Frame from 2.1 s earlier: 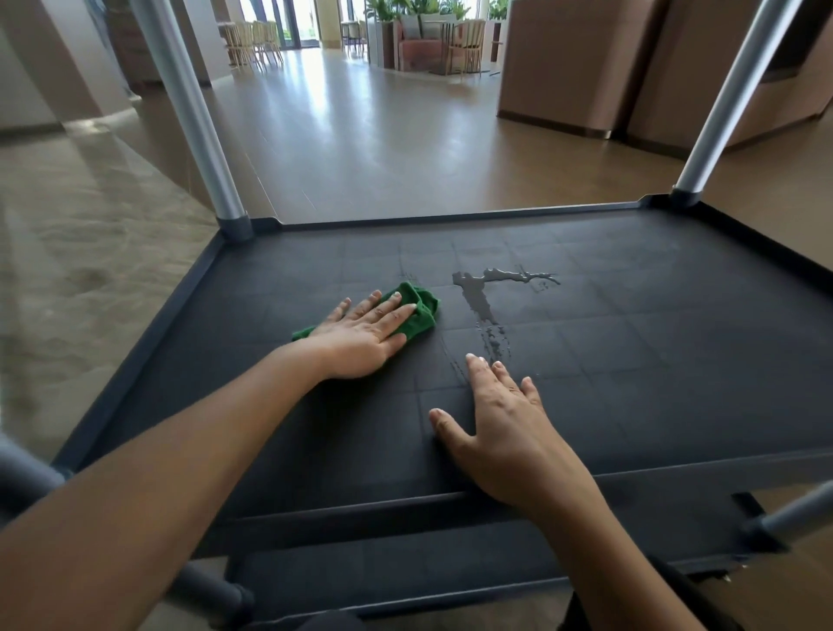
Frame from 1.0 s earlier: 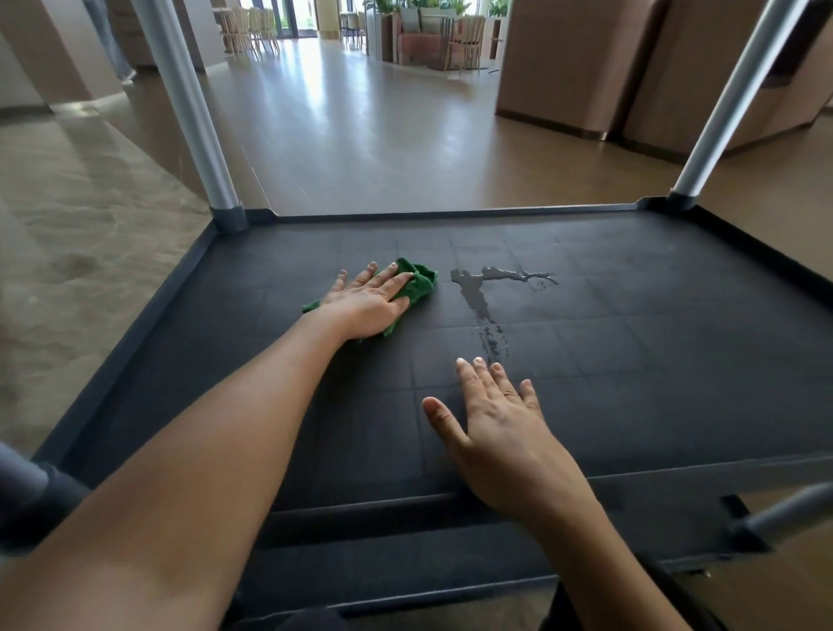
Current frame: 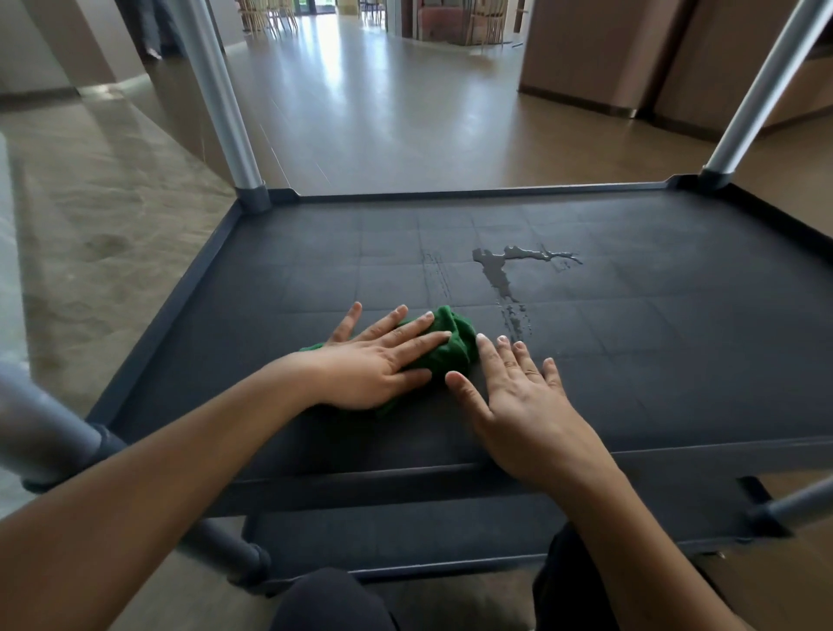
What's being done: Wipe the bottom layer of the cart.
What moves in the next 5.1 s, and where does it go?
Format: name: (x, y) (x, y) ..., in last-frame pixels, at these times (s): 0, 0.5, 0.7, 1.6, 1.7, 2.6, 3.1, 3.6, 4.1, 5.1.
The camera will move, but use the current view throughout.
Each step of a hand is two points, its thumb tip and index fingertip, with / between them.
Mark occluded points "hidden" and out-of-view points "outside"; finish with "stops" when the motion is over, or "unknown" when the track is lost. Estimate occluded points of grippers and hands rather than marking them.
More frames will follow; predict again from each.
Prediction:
green cleaning cloth: (414, 349) (402, 266) (403, 291) (392, 393) (405, 394) (396, 389) (363, 394) (356, 393) (347, 305) (339, 378)
left hand: (427, 364)/(444, 320) (419, 279)/(422, 252) (422, 310)/(430, 277) (415, 415)/(446, 374) (426, 419)/(457, 373) (431, 421)/(456, 364) (351, 432)/(394, 386) (393, 415)/(415, 362) (382, 301)/(384, 270) (366, 401)/(391, 347)
right hand: (452, 374)/(485, 324) (443, 362)/(476, 312) (445, 359)/(478, 312) (460, 374)/(480, 323) (469, 374)/(484, 327) (434, 349)/(453, 319) (433, 353)/(452, 327) (422, 363)/(440, 329) (410, 379)/(440, 326) (408, 379)/(436, 324)

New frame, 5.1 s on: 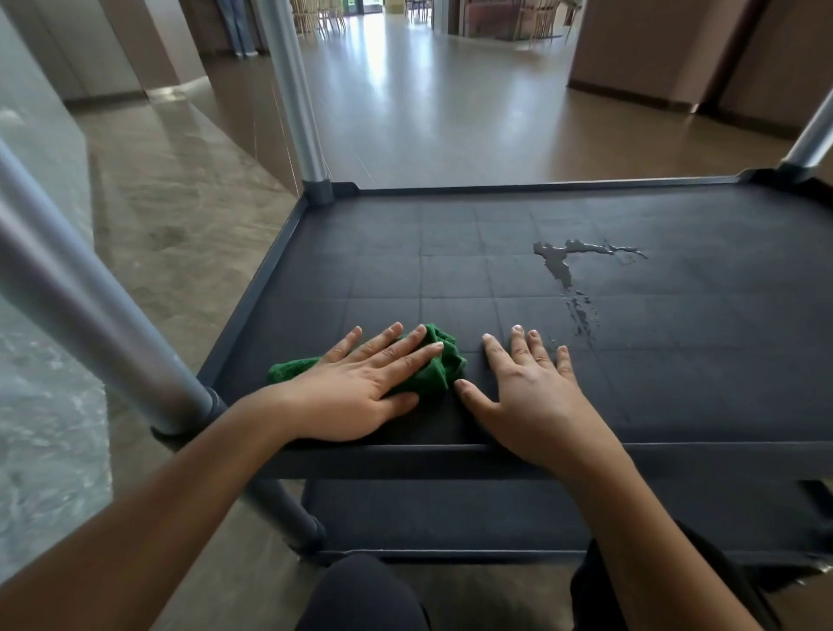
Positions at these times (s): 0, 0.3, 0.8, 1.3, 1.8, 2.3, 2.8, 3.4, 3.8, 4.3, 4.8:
green cleaning cloth: (391, 368) (391, 301) (395, 281) (387, 387) (408, 280) (404, 309) (398, 385) (429, 263) (446, 335) (451, 379) (519, 379)
left hand: (415, 393)/(443, 341) (418, 298)/(422, 263) (423, 285)/(427, 254) (420, 406)/(449, 365) (426, 270)/(432, 247) (425, 322)/(442, 286) (440, 399)/(468, 357) (460, 262)/(462, 240) (477, 355)/(495, 315) (482, 403)/(523, 360) (556, 399)/(600, 365)
right hand: (457, 374)/(486, 321) (458, 375)/(487, 321) (453, 370)/(485, 318) (452, 374)/(484, 322) (441, 381)/(484, 320) (469, 364)/(482, 322) (477, 353)/(490, 325) (479, 344)/(503, 310) (489, 341)/(497, 319) (618, 328)/(610, 302) (628, 326)/(638, 291)

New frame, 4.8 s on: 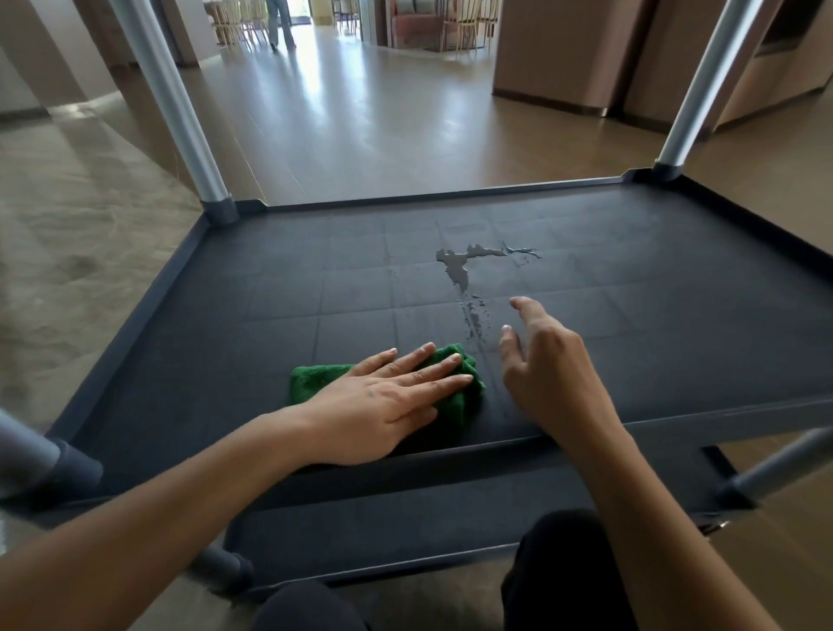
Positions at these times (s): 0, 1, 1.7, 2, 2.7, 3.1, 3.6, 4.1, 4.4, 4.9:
green cleaning cloth: (404, 390) (337, 306) (291, 286) (307, 265) (357, 296) (374, 287) (406, 283) (372, 302) (371, 301) (277, 348)
left hand: (441, 405)/(477, 367) (364, 307)/(371, 277) (273, 262)/(287, 254) (287, 249)/(301, 232) (263, 343)/(292, 301) (296, 344)/(317, 292) (306, 331)/(325, 286) (281, 327)/(301, 285) (275, 327)/(295, 286) (200, 353)/(222, 313)
right hand: (505, 326)/(514, 292) (503, 327)/(521, 295) (407, 318)/(404, 311) (354, 292)/(319, 330) (371, 263)/(317, 259) (386, 242)/(337, 255) (413, 247)/(389, 244) (376, 273)/(350, 279) (374, 271)/(351, 279) (330, 365)/(277, 328)

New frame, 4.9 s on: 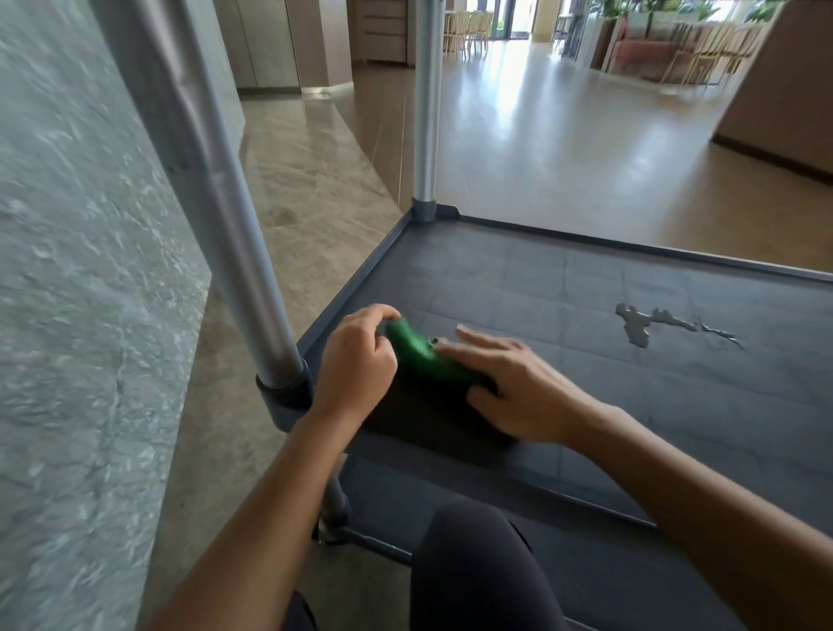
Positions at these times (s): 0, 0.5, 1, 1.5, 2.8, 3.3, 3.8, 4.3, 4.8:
green cleaning cloth: (429, 358) (433, 384) (435, 379) (454, 278) (461, 277) (457, 410) (445, 314) (449, 307) (446, 388)
left hand: (370, 337)/(395, 310) (365, 356)/(389, 335) (412, 351)/(395, 325) (406, 345)/(397, 330) (423, 350)/(396, 320) (424, 347)/(399, 324) (427, 352)/(401, 329) (418, 345)/(400, 335) (408, 352)/(413, 328)
right hand: (468, 391)/(435, 341) (431, 411)/(399, 377) (464, 381)/(416, 372) (479, 293)/(453, 276) (488, 294)/(458, 273) (477, 431)/(430, 412) (485, 322)/(448, 306) (479, 327)/(450, 304) (464, 409)/(421, 390)

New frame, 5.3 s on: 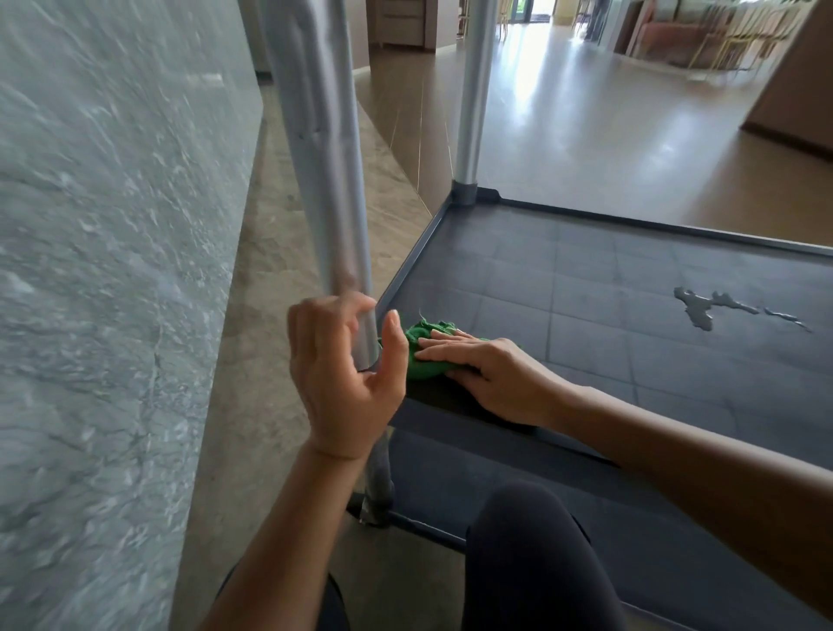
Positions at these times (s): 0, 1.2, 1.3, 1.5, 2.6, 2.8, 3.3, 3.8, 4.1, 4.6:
green cleaning cloth: (436, 350) (438, 263) (428, 285) (426, 344) (434, 344) (429, 350) (452, 252) (443, 367) (447, 370) (527, 391)
left hand: (386, 307)/(366, 301) (383, 289)/(357, 284) (382, 290)/(357, 286) (382, 290)/(357, 286) (389, 291)/(364, 279) (390, 292)/(363, 283) (393, 290)/(368, 286) (391, 287)/(366, 283) (394, 293)/(331, 284) (498, 329)/(478, 303)
right hand: (448, 370)/(417, 347) (464, 282)/(431, 259) (457, 307)/(419, 286) (447, 368)/(402, 344) (458, 365)/(414, 340) (469, 367)/(416, 347) (472, 274)/(441, 248) (474, 385)/(430, 369) (482, 386)/(436, 369) (551, 411)/(503, 393)

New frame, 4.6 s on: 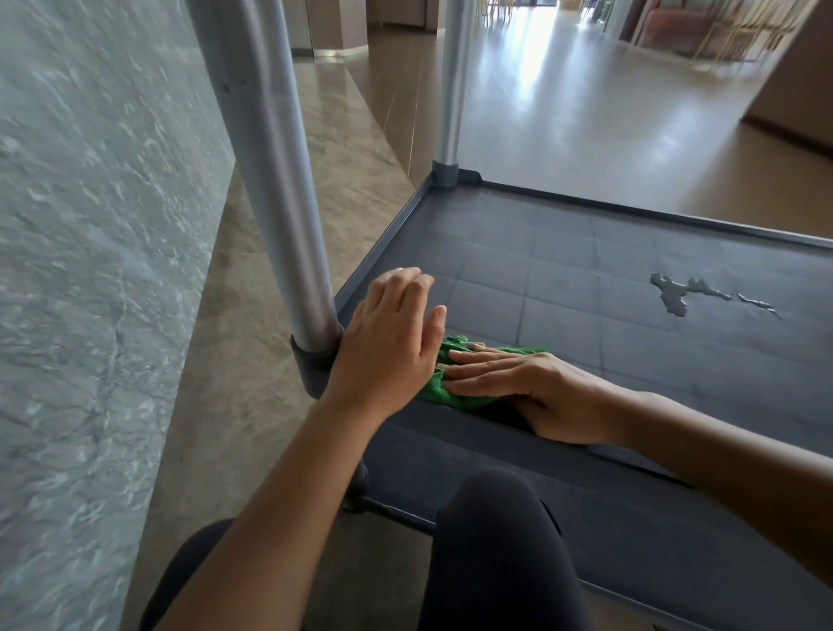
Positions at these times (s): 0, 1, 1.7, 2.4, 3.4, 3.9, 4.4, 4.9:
green cleaning cloth: (471, 372) (480, 251) (479, 364) (471, 270) (494, 234) (478, 351) (416, 360) (378, 347)
left hand: (440, 307)/(425, 281) (459, 323)/(448, 306) (445, 318)/(431, 318) (430, 325)/(427, 320) (430, 324)/(429, 310) (420, 316)/(424, 327) (364, 310)/(370, 315) (335, 301)/(345, 301)
right hand: (496, 393)/(446, 373) (508, 273)/(476, 246) (520, 362)/(463, 346) (512, 292)/(475, 266) (526, 253)/(495, 228) (510, 379)/(459, 355) (446, 381)/(397, 356) (409, 369)/(358, 343)

